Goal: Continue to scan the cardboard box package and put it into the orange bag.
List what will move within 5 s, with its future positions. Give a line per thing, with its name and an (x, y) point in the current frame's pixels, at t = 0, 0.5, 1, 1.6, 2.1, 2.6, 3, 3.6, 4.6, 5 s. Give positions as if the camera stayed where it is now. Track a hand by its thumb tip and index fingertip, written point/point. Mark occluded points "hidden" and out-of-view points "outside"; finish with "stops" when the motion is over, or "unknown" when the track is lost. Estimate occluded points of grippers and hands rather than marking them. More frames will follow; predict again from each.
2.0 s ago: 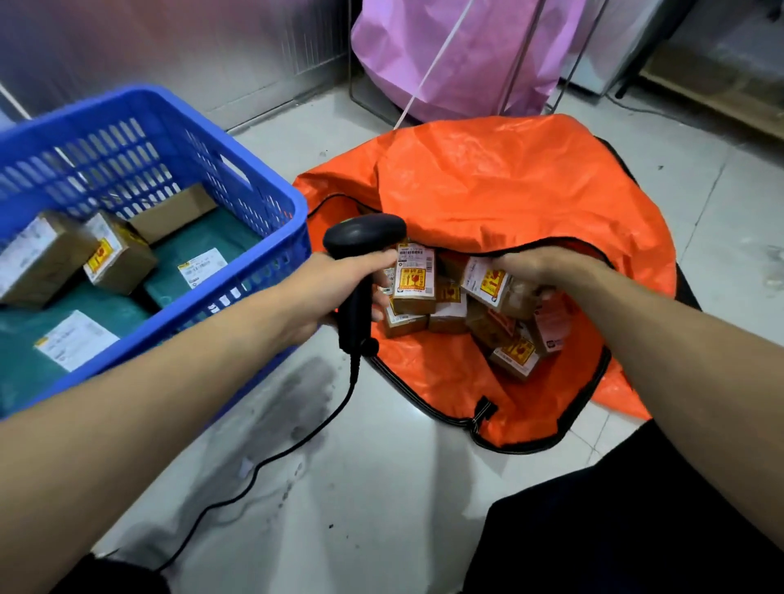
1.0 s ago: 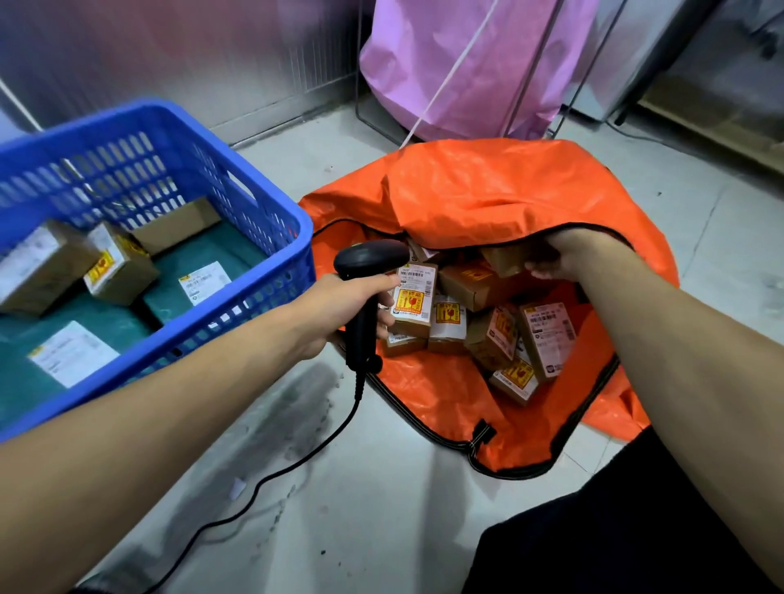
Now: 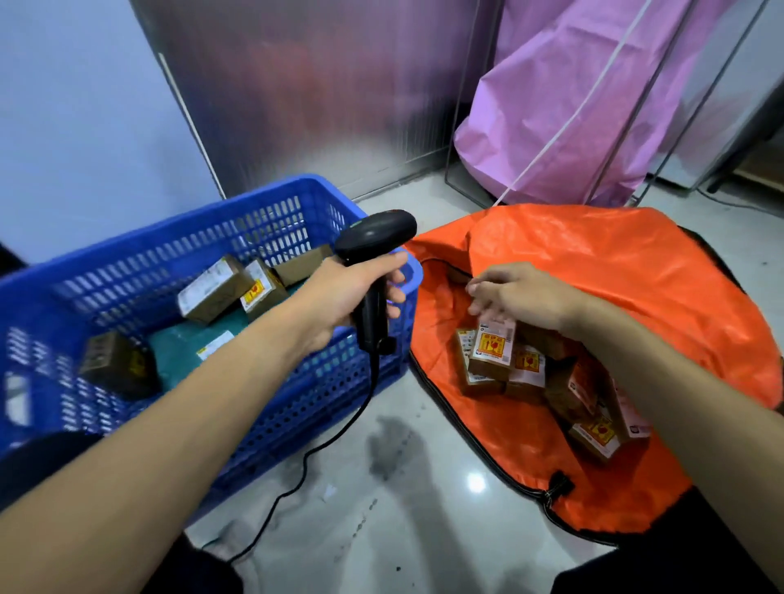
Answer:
black barcode scanner: (371, 265) (181, 219) outside (20, 217) (25, 203) (79, 179) (168, 197) (328, 333) (347, 339) (340, 337)
cardboard box with two fragile stickers: (261, 289) (261, 289) (261, 289) (263, 291) (264, 291) (329, 243) (392, 214) (477, 279) (473, 266) (470, 267)
left hand: (407, 255)/(405, 278) (229, 208)/(235, 236) (46, 192)/(54, 209) (65, 200)/(75, 215) (71, 187)/(80, 203) (120, 163)/(133, 175) (207, 192)/(232, 207) (376, 326)/(363, 348) (395, 340)/(374, 369) (390, 326)/(384, 346)
right hand: (472, 287)/(467, 297) (362, 252)/(354, 263) (269, 275)/(269, 288) (258, 292)/(289, 295) (252, 278)/(267, 290) (334, 246)/(339, 256) (413, 248)/(397, 253) (488, 339)/(489, 318) (478, 322)/(490, 297) (477, 322)/(488, 299)

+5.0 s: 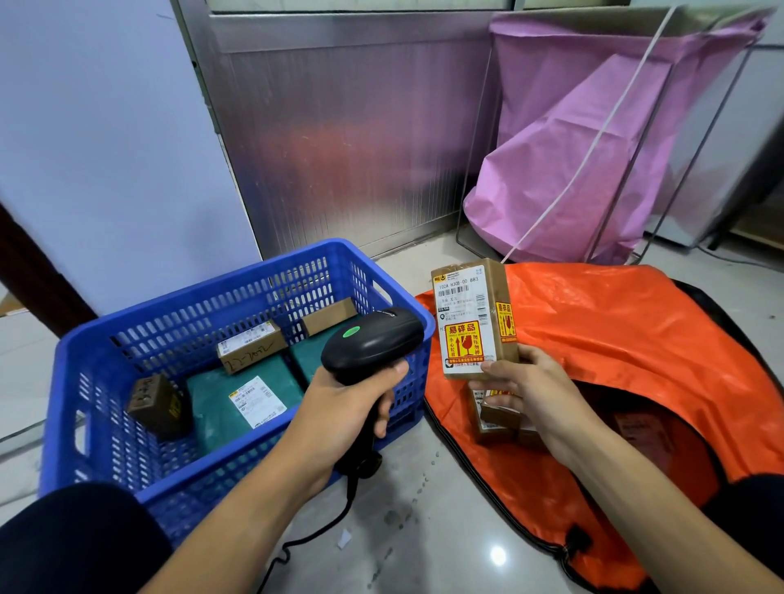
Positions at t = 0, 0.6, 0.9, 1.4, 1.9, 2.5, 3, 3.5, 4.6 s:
black barcode scanner: (368, 372) (362, 372) (362, 373) (360, 370) (344, 356) (375, 348) (417, 349) (422, 358) (408, 344)
cardboard box with two fragile stickers: (473, 318) (470, 319) (470, 320) (469, 322) (459, 336) (491, 357) (558, 379) (599, 373) (543, 484)
left hand: (406, 364)/(401, 379) (401, 362)/(398, 374) (401, 362)/(398, 374) (397, 360)/(390, 380) (382, 342)/(375, 361) (412, 339)/(405, 349) (450, 346)/(439, 362) (466, 362)/(449, 371) (438, 337)/(438, 352)
right hand: (479, 365)/(489, 345) (477, 364)/(488, 345) (477, 365)/(487, 346) (476, 365)/(487, 346) (469, 382)/(479, 362) (511, 399)/(520, 381) (600, 418)/(601, 400) (655, 403)/(646, 393) (576, 453)/(573, 464)

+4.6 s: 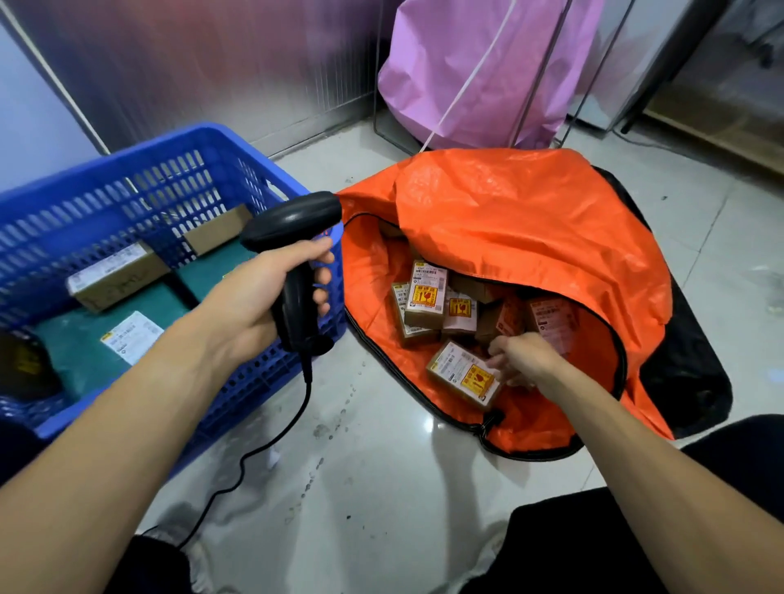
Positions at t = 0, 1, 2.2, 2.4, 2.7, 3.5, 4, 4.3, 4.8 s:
black barcode scanner: (293, 252) outside outside outside outside outside outside outside (24, 225)
cardboard box with white label and handwriting: (118, 276) (118, 276) (118, 276) (118, 276) (118, 276) (117, 272) (124, 246) (141, 208) (284, 194)
left hand: (333, 240)/(334, 259) outside outside outside outside outside outside outside (84, 213)/(99, 217)
right hand: (494, 347)/(491, 357) (358, 236)/(342, 248) (113, 249)/(104, 267) (138, 243)/(132, 256) (127, 265)/(142, 274) (110, 268)/(142, 277) (119, 238)/(141, 247) (133, 211)/(161, 199) (303, 195)/(311, 188)

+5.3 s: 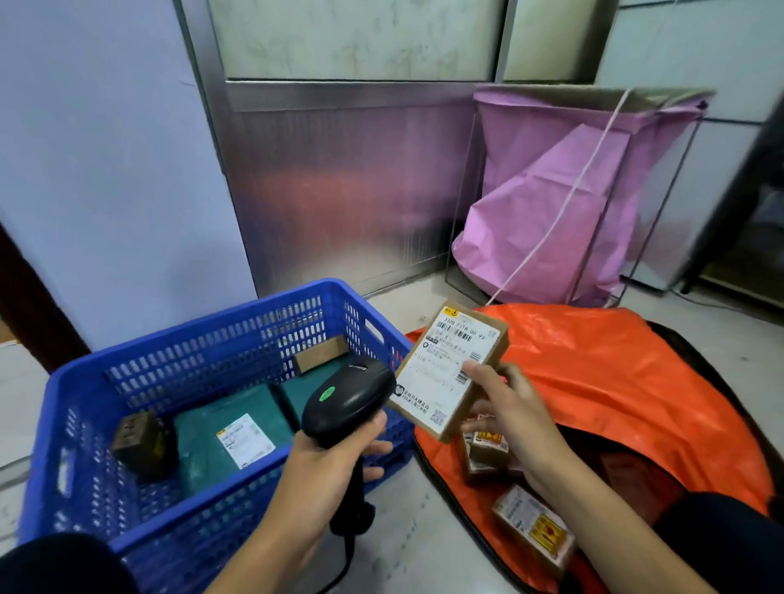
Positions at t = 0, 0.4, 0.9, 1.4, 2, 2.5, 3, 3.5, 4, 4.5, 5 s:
black barcode scanner: (348, 426) (364, 433) (367, 427) (384, 431) (371, 428) (369, 430) (366, 430) (357, 424) (364, 414) (398, 414) (397, 421)
cardboard box with white label and handwriting: (448, 370) (445, 385) (465, 376) (462, 368) (473, 369) (476, 372) (476, 373) (481, 371) (495, 481) (568, 521) (554, 503)
left hand: (385, 418)/(378, 404) (396, 423)/(394, 413) (398, 414)/(397, 403) (414, 425)/(418, 410) (402, 419)/(406, 427) (402, 421)/(400, 431) (400, 420)/(398, 430) (391, 407)/(390, 415) (395, 398)/(395, 415) (427, 399)/(430, 428) (427, 408)/(427, 435)
right hand: (466, 363)/(469, 363) (460, 371)/(470, 359) (485, 371)/(488, 360) (464, 383)/(454, 370) (457, 392)/(467, 368) (459, 396)/(483, 371) (458, 395)/(483, 370) (463, 394)/(487, 370) (505, 514)/(515, 492) (569, 539)/(584, 548) (567, 501)/(574, 527)

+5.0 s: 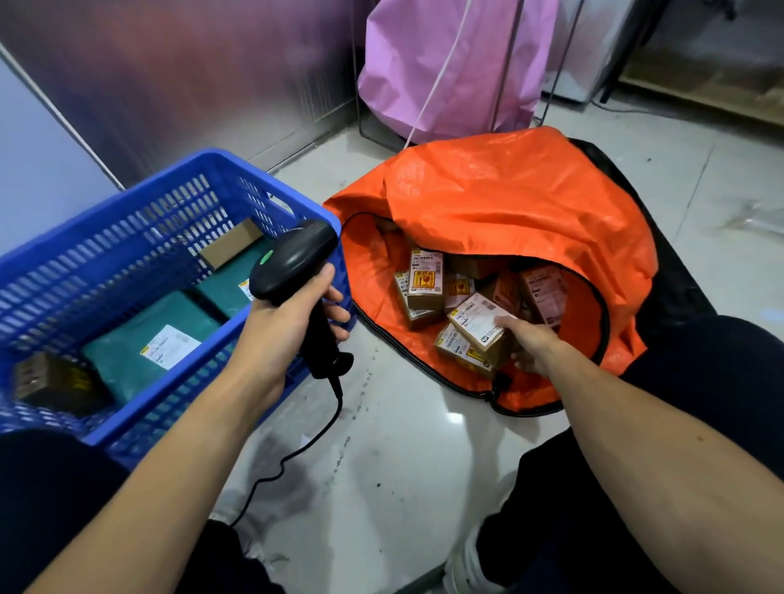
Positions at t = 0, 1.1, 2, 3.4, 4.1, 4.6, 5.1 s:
black barcode scanner: (300, 288) (273, 282) (330, 292) (313, 275) (24, 210) outside outside
cardboard box with white label and handwriting: (483, 325) (408, 373) (385, 386) (450, 305) (445, 316) stops
left hand: (331, 266)/(339, 294) (301, 262)/(311, 290) (357, 280)/(360, 305) (340, 262)/(343, 286) (80, 196)/(91, 208) outside outside
right hand: (494, 320)/(501, 339) (433, 349)/(465, 314) (404, 408)/(414, 357) (456, 324)/(482, 315) (360, 230)/(369, 215) (189, 244)/(194, 230) (67, 353)/(73, 353)

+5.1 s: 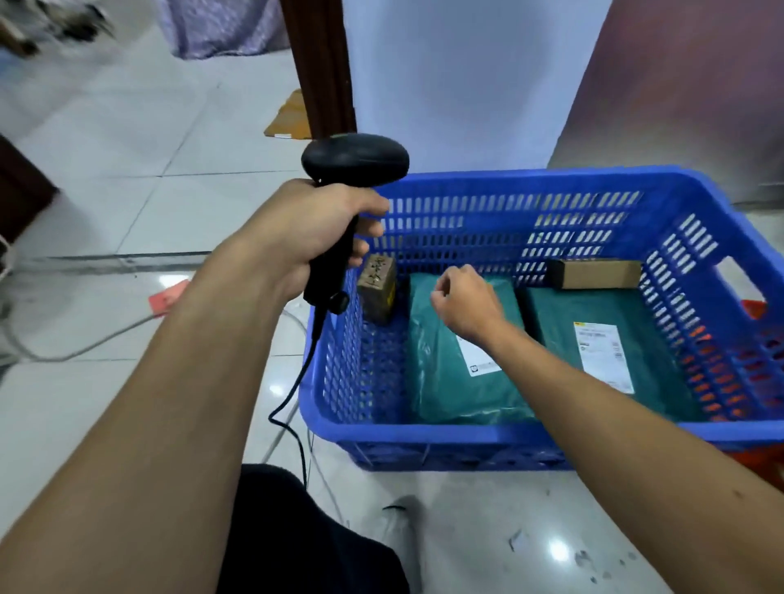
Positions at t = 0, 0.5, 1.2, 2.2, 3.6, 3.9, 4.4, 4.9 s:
black barcode scanner: (347, 196) (358, 186) (381, 171) (482, 170) outside outside outside outside
taped cardboard box with fragile sticker: (379, 287) (379, 288) hidden (723, 299) outside outside outside outside
left hand: (386, 206)/(383, 210) (391, 198)/(388, 201) (408, 191)/(403, 197) (537, 169)/(524, 186) outside outside outside outside
right hand: (435, 294)/(438, 297) (382, 301)/(396, 272) (391, 298)/(392, 269) outside outside outside outside outside

